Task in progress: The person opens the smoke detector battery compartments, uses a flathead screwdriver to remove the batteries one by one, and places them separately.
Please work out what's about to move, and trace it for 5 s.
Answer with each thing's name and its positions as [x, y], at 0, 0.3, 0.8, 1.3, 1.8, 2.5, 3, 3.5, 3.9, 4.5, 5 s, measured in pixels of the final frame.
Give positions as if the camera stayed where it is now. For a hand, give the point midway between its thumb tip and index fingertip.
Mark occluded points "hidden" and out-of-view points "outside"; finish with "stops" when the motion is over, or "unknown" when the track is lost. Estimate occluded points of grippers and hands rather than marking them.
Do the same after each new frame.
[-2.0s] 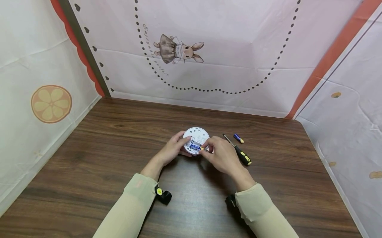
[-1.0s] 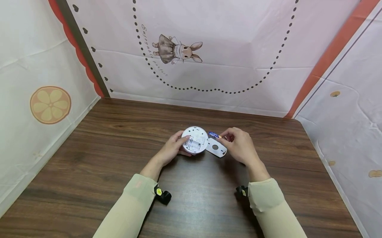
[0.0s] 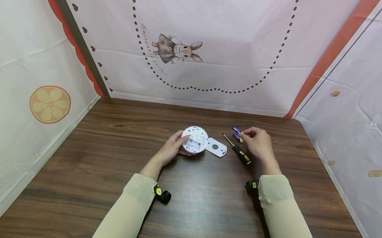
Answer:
right hand: [240, 134] [243, 136] [245, 139] [245, 139] [245, 139] [246, 139] [245, 139] [246, 139] [246, 138] [245, 136] [244, 134]

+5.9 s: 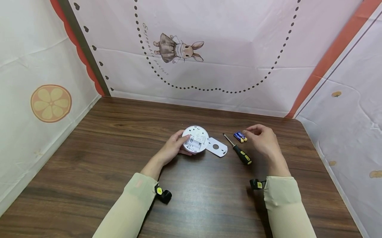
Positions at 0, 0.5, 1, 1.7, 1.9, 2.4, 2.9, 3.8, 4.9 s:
white oblong cover plate: [216, 147] [216, 147] [216, 147] [215, 147] [216, 147] [216, 147] [216, 147] [216, 145] [219, 138]
right hand: [243, 131] [234, 134] [220, 141] [211, 148] [212, 148] [213, 148] [213, 147] [214, 145] [217, 139]

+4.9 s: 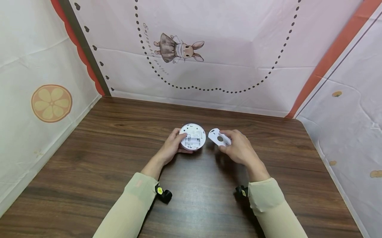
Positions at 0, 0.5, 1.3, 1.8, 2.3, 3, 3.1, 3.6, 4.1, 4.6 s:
white oblong cover plate: [220, 138] [218, 136] [214, 136] [212, 136] [211, 133] [212, 130] [211, 130] [208, 131] [205, 136] [202, 138]
right hand: [218, 139] [216, 137] [212, 138] [210, 138] [210, 136] [211, 133] [211, 134] [207, 136] [203, 139] [200, 142]

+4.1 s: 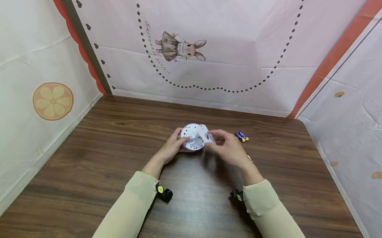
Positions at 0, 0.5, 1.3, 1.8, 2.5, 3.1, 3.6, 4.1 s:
white oblong cover plate: [207, 136] [203, 137] [201, 139] stops
right hand: [204, 139] [201, 141] [197, 143] stops

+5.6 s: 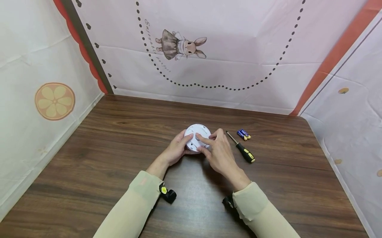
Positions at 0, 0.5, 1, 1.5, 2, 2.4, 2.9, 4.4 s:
left hand: [192, 133] [194, 133] [200, 134] [200, 134] [199, 133] [199, 133] [197, 132] [197, 130]

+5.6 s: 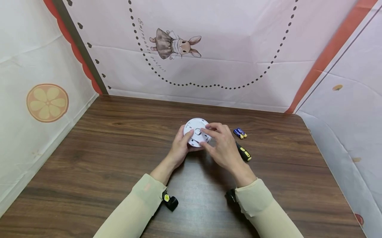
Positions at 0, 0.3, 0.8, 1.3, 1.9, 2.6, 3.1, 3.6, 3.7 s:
left hand: [191, 128] [191, 128] [191, 128] [190, 128] [190, 127] [190, 127] [189, 125] [187, 122] [188, 121]

